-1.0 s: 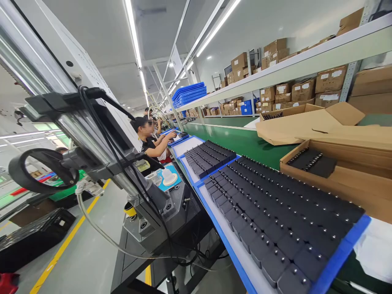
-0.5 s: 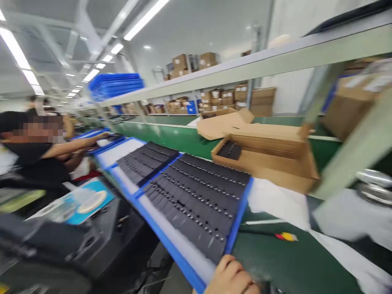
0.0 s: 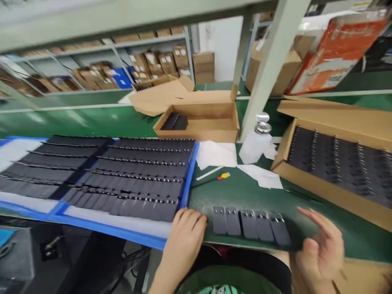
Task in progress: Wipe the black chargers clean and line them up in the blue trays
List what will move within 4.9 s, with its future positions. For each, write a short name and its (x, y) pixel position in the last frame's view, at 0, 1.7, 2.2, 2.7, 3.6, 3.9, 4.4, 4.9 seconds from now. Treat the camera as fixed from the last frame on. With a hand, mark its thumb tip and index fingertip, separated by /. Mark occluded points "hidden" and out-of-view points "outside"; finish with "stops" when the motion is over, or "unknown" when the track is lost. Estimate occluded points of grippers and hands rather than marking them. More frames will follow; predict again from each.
black charger: (219, 220) (179, 123) (184, 122) (188, 120) stops
left hand: (204, 224)/(210, 223) (182, 106)/(175, 106) (202, 105)/(194, 105) unknown

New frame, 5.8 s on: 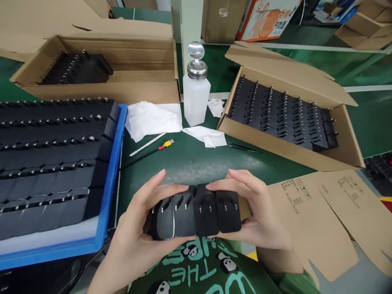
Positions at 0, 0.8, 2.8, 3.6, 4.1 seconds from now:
black charger: (164, 218) (176, 197) stops
black charger: (184, 214) (191, 194) stops
black charger: (206, 212) (205, 187) (42, 58) hidden hidden
black charger: (228, 211) (217, 191) stops
left hand: (191, 224)/(165, 169) (200, 203)/(187, 169) (84, 225)/(82, 221) (138, 203)/(144, 205) unknown
right hand: (209, 230)/(227, 170) (225, 208)/(233, 155) (30, 44)/(43, 51) (317, 264)/(334, 227) outside

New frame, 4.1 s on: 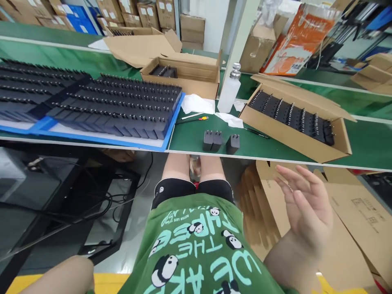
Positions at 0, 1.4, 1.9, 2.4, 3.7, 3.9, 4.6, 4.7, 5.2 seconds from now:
black charger: (208, 140) (208, 140) (207, 140) (207, 139) (210, 136) (206, 135) (191, 130) stops
black charger: (217, 141) (217, 141) (217, 140) (217, 139) (217, 136) (215, 140) (189, 119) (189, 119) (192, 122)
black charger: (233, 145) (233, 145) (226, 140) (226, 139) (226, 136) (226, 143) (189, 107) (189, 107) (193, 110)
right hand: (294, 190)/(299, 169) (251, 149)/(255, 136) (221, 148)/(229, 124) (220, 147)/(227, 124) (235, 150)/(240, 131) (236, 150)/(242, 132) (230, 119)/(228, 118) (231, 119)/(228, 121) (243, 120)/(240, 119)

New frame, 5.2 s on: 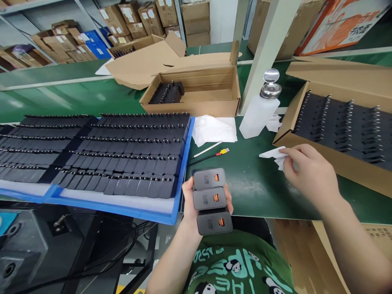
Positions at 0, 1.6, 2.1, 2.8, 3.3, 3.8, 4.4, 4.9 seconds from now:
black charger: (214, 222) hidden (339, 216) (308, 214) (275, 195) (219, 216) (208, 214) (215, 219)
black charger: (210, 198) (280, 205) (352, 211) (314, 201) (274, 171) (218, 183) (208, 181) (212, 183)
black charger: (209, 179) (299, 183) outside outside hidden hidden hidden hidden
folded white wipe: (276, 156) (281, 163) stops
left hand: (199, 177)/(221, 179) (296, 180)/(270, 165) (378, 180)/(336, 179) (320, 170)/(306, 172) (255, 139)/(279, 140) (199, 152)/(232, 145) (184, 149)/(217, 142) (185, 148)/(217, 142)
right hand: (287, 157)/(279, 152) (302, 246)/(306, 159) outside outside outside (256, 204)/(248, 190) (248, 190)/(237, 173) (239, 191)/(246, 174)

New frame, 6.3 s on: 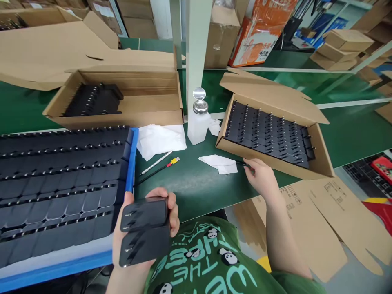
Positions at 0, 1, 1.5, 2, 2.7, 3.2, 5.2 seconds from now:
black charger: (145, 246) (160, 244) (161, 255) (164, 256) (160, 266) (158, 274) (141, 258)
black charger: (144, 215) (153, 214) (154, 220) (155, 224) (151, 233) (147, 240) (131, 227)
black tweezers: (243, 163) hidden hidden (221, 234) (216, 248) (209, 262) (215, 174)
left hand: (135, 193)/(162, 196) (142, 189)/(170, 196) (142, 192)/(171, 200) (141, 196)/(171, 202) (135, 201)/(166, 206) (133, 206)/(166, 212) (125, 196)/(153, 202)

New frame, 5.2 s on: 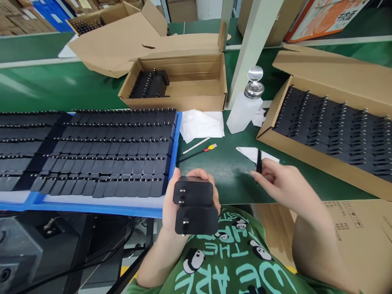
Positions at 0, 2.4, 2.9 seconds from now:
black charger: (193, 193) hidden outside

